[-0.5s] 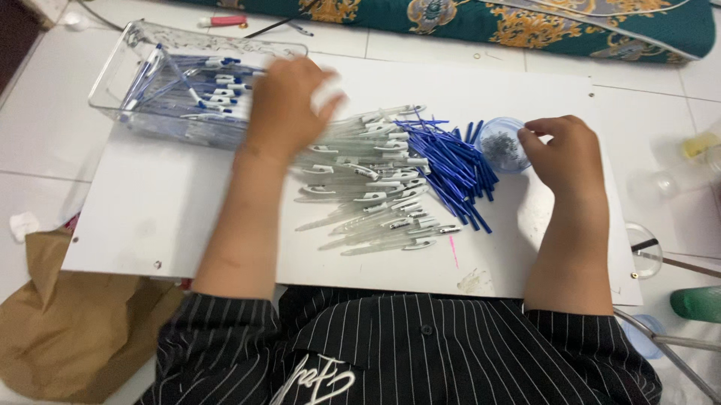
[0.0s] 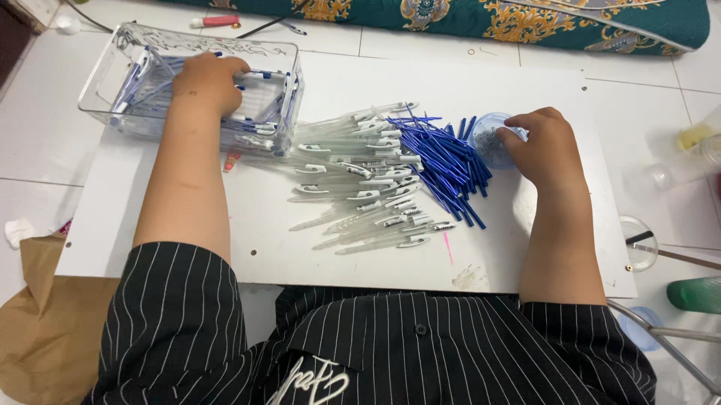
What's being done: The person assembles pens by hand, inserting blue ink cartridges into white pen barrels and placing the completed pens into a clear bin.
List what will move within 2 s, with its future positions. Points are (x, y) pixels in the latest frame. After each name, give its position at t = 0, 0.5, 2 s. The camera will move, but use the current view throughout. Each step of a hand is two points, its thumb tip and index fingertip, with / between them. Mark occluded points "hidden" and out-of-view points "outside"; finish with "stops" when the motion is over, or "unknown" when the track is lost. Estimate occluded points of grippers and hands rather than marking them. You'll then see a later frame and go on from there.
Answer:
clear pen with white clip and blue ink cartridge: (246, 73) (257, 24) (448, 123)
left hand: (227, 89)/(247, 70) (257, 29)/(262, 30) (390, 142)/(410, 126)
right hand: (501, 129)/(505, 122) (492, 127)/(493, 111) (523, 101)/(504, 129)

